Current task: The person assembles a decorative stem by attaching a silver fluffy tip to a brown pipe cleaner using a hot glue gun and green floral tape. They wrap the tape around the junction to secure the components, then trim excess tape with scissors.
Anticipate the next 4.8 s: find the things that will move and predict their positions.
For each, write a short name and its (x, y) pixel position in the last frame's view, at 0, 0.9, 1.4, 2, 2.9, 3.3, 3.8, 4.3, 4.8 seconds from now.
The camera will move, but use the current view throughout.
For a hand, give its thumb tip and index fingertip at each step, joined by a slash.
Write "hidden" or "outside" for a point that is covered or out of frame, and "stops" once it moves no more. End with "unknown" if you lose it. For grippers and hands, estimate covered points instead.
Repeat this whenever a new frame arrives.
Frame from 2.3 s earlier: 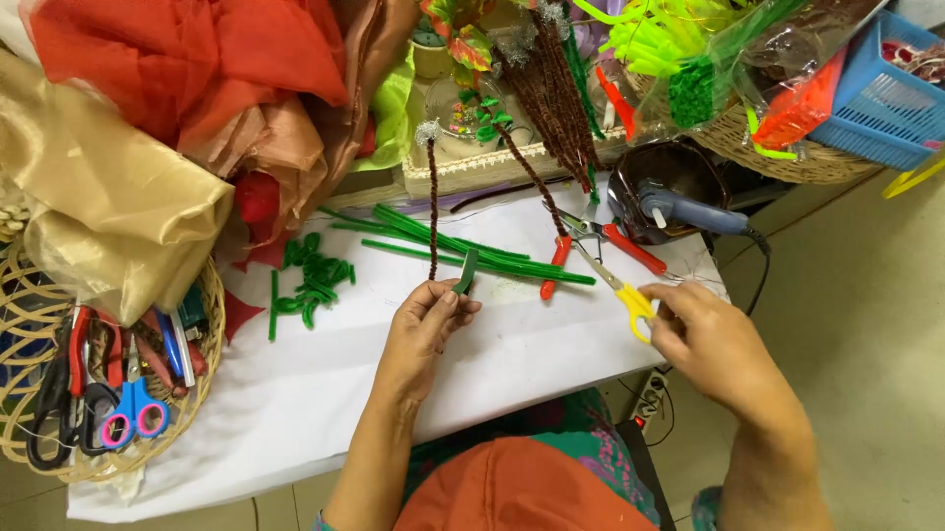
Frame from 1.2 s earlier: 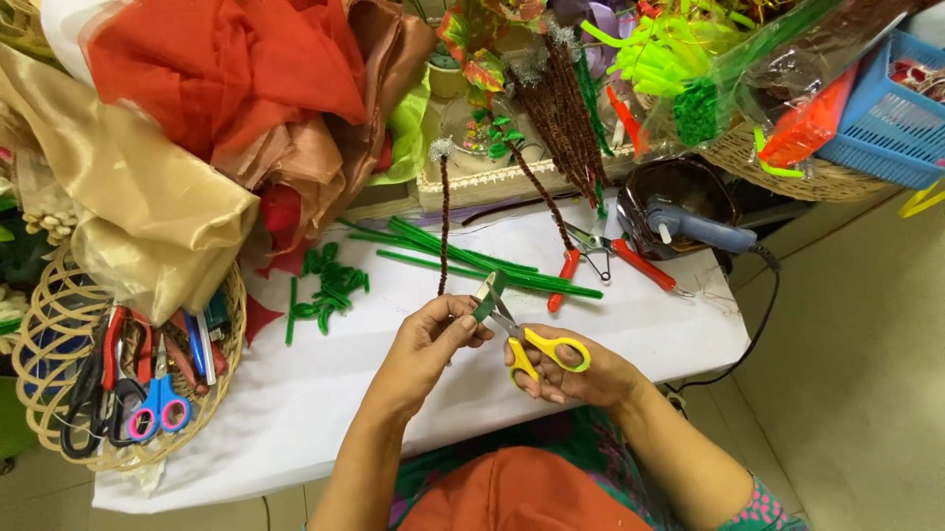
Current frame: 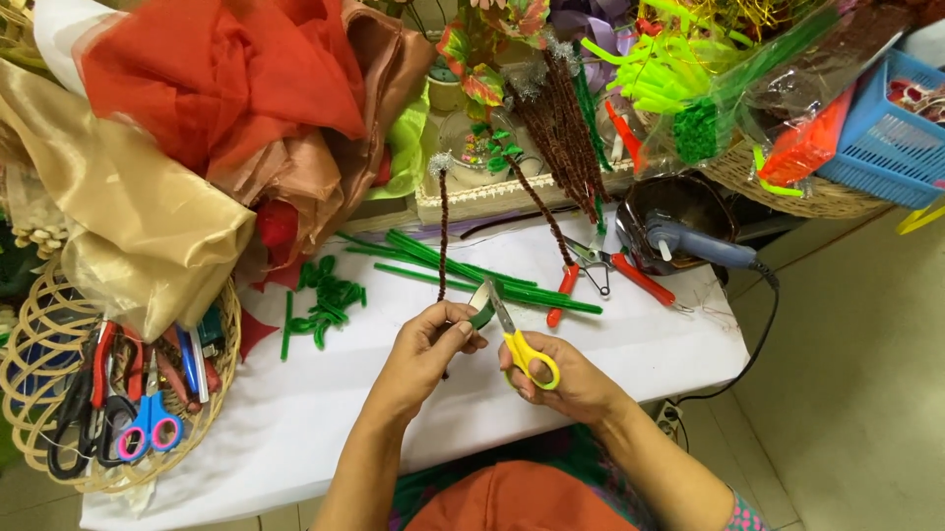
yellow-handled scissors: (515, 339) (606, 295) (610, 308) (615, 325) stops
green floral tape roll: (484, 302) (474, 321) (464, 267) (478, 260) (489, 249) stops
short strip of green tape: hidden hidden hidden hidden (448, 244) (465, 258) (473, 240) (460, 246) (445, 241)
left hand: (467, 324)/(472, 331) (444, 330)/(447, 335) (425, 271)/(428, 276) (439, 253)/(444, 258) (438, 252)/(448, 254) (461, 266)/(463, 275) (448, 250)/(468, 247) (472, 257)/(465, 247) (442, 247)/(434, 247)
right hand: (531, 357)/(502, 359) (615, 322)/(623, 312) (566, 312)/(561, 299) (473, 246)/(461, 224) (482, 229)/(480, 211) (464, 260)/(453, 236) (494, 231)/(495, 226) (476, 246)/(482, 238) (464, 256)/(467, 239)

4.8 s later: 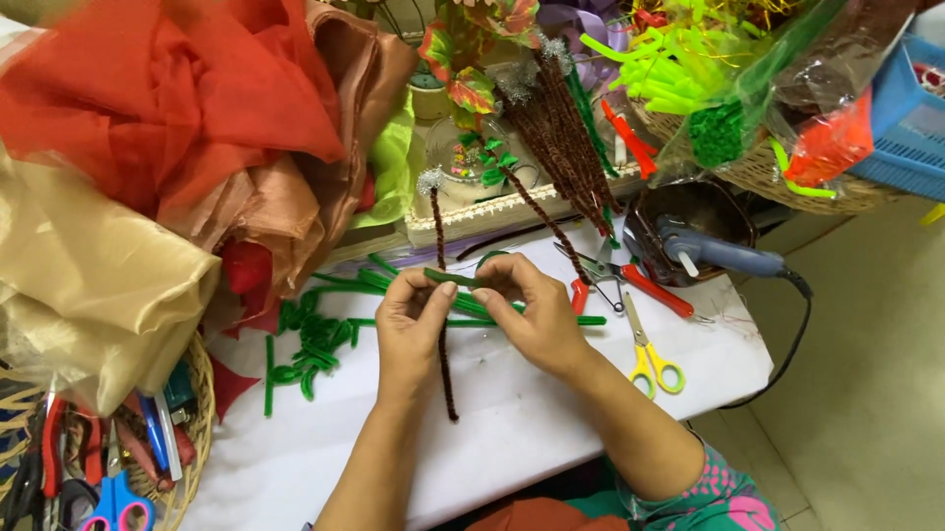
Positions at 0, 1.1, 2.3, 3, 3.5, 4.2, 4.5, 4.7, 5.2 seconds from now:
short strip of green tape: (455, 277) (438, 257) (447, 271) (455, 271) stops
blue-grey hot glue gun: (719, 251) (705, 240) (545, 328) (546, 329) (545, 332) (542, 337) (552, 333) (554, 332) (549, 321)
left hand: (451, 283)/(443, 284) (435, 263)/(427, 280) (443, 279)/(438, 290) (453, 277)/(450, 283) stops
right hand: (478, 293)/(480, 273) (703, 256)/(721, 247) (534, 376)/(556, 348) (531, 374)/(560, 357) (532, 375)/(560, 361) (533, 378)/(561, 365) (536, 375)/(557, 362) (536, 373)/(560, 362) (534, 365)/(565, 353)

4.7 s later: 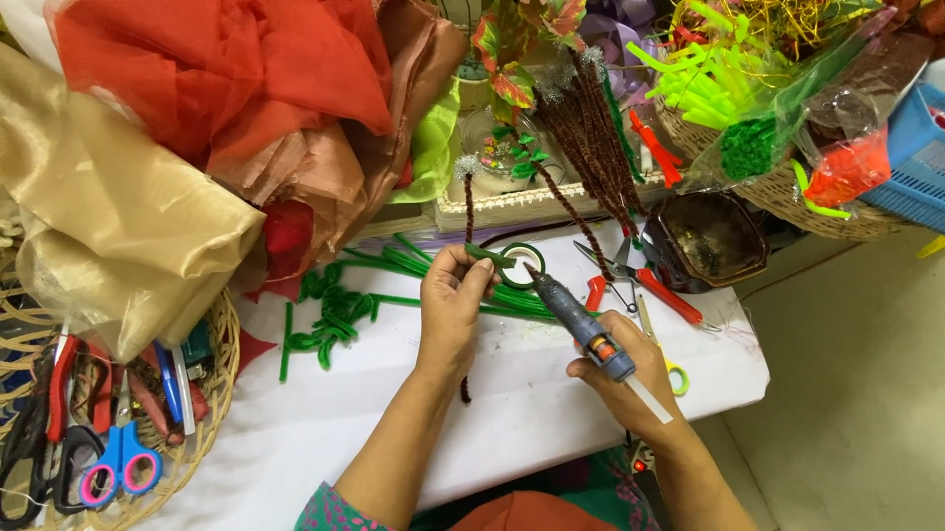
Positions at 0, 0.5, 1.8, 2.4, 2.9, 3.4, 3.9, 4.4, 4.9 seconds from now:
short strip of green tape: (490, 255) (491, 257) (495, 259) (530, 282) stops
blue-grey hot glue gun: (582, 323) (577, 312) (571, 323) (605, 322) (591, 326) (598, 323) (600, 325) stops
left hand: (489, 263)/(482, 271) (489, 264)/(485, 266) (495, 264)/(489, 266) (523, 286)/(523, 291) (527, 291)/(524, 295) stops
right hand: (563, 359)/(586, 351) (562, 352)/(589, 345) (561, 364)/(587, 347) (593, 367)/(617, 354) (576, 367)/(604, 351) (582, 363)/(605, 355) (588, 368)/(609, 359) (588, 361)/(610, 355) (598, 361)/(618, 355)

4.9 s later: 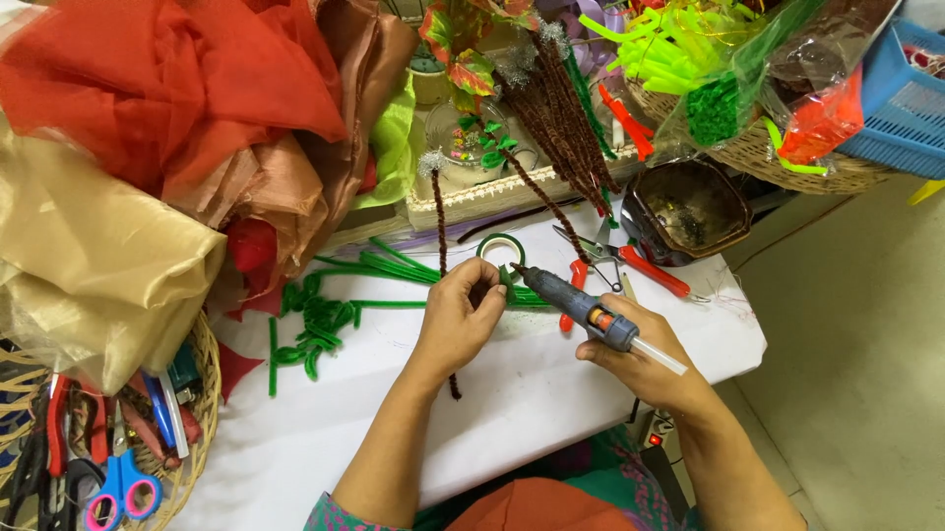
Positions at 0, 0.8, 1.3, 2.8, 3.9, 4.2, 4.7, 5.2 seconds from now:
short strip of green tape: (505, 276) (507, 275) (483, 266) (408, 234) (397, 229) stops
brown pipe cleaner with silver tip: (443, 265) (443, 265) (443, 265) (451, 290) (429, 333) (425, 338) (432, 329) (432, 332)
blue-grey hot glue gun: (579, 307) (579, 301) (734, 242) (714, 231) stops
left hand: (499, 288)/(499, 292) (501, 289)/(500, 293) (482, 272)/(479, 281) (408, 240)/(403, 245) (401, 237)/(392, 241) stops
right hand: (573, 347)/(595, 339) (575, 342)/(597, 335) (721, 279)/(738, 238) (464, 265)/(480, 235) (453, 294)/(459, 277) (449, 303)/(451, 284) stops

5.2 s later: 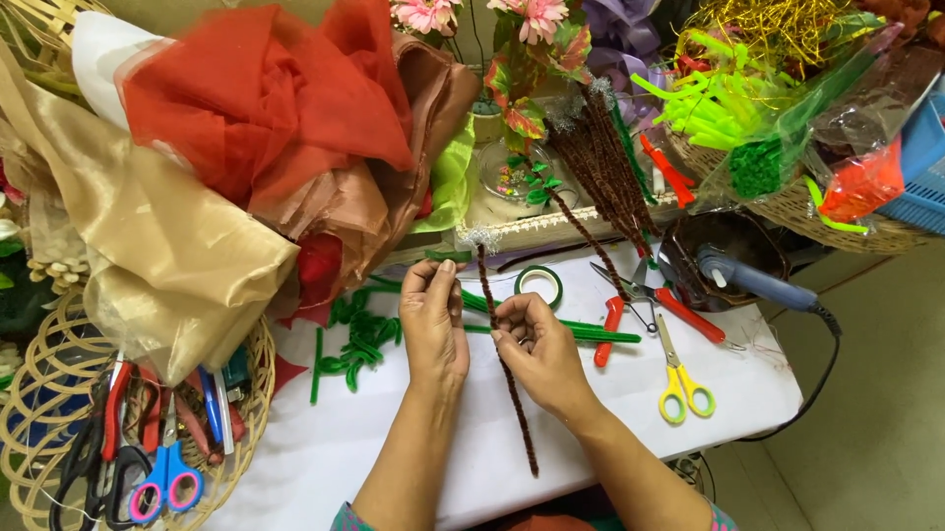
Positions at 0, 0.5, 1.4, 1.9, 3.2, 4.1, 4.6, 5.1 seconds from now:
left hand: (453, 263)/(444, 267) (452, 265)/(445, 267) (454, 264)/(446, 265) (457, 264)/(451, 263) (455, 267)/(449, 263) (462, 265)/(452, 262) (473, 264)/(473, 262) (475, 268)/(468, 270)

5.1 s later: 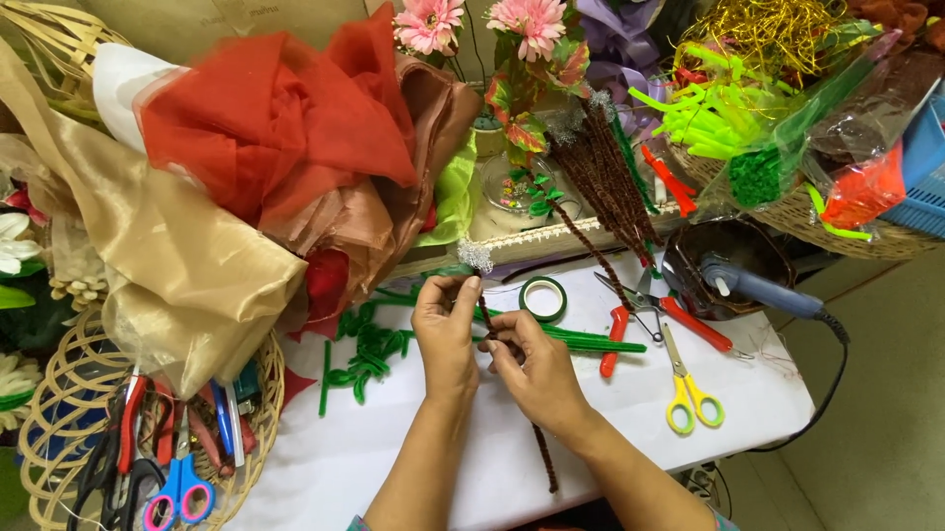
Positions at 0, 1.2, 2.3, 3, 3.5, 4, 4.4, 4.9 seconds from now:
short strip of green tape: (452, 271) (472, 273) (486, 275) (490, 282) (499, 270) (508, 269) (504, 270) (511, 274)
brown pipe cleaner with silver tip: (505, 360) (487, 385) stops
left hand: (477, 279)/(470, 281) (486, 292)/(474, 285) (497, 294)/(492, 288) (494, 297)/(491, 280) (489, 293)/(491, 273) (487, 293)/(489, 270) (486, 294)/(492, 268) (489, 294)/(494, 264)
right hand: (494, 346)/(489, 328) (518, 294)/(516, 287) (505, 279)/(508, 274) (482, 294)/(500, 286) (508, 276)/(518, 273) (531, 268)/(540, 265) (519, 274)/(508, 262) (517, 285)/(513, 270)

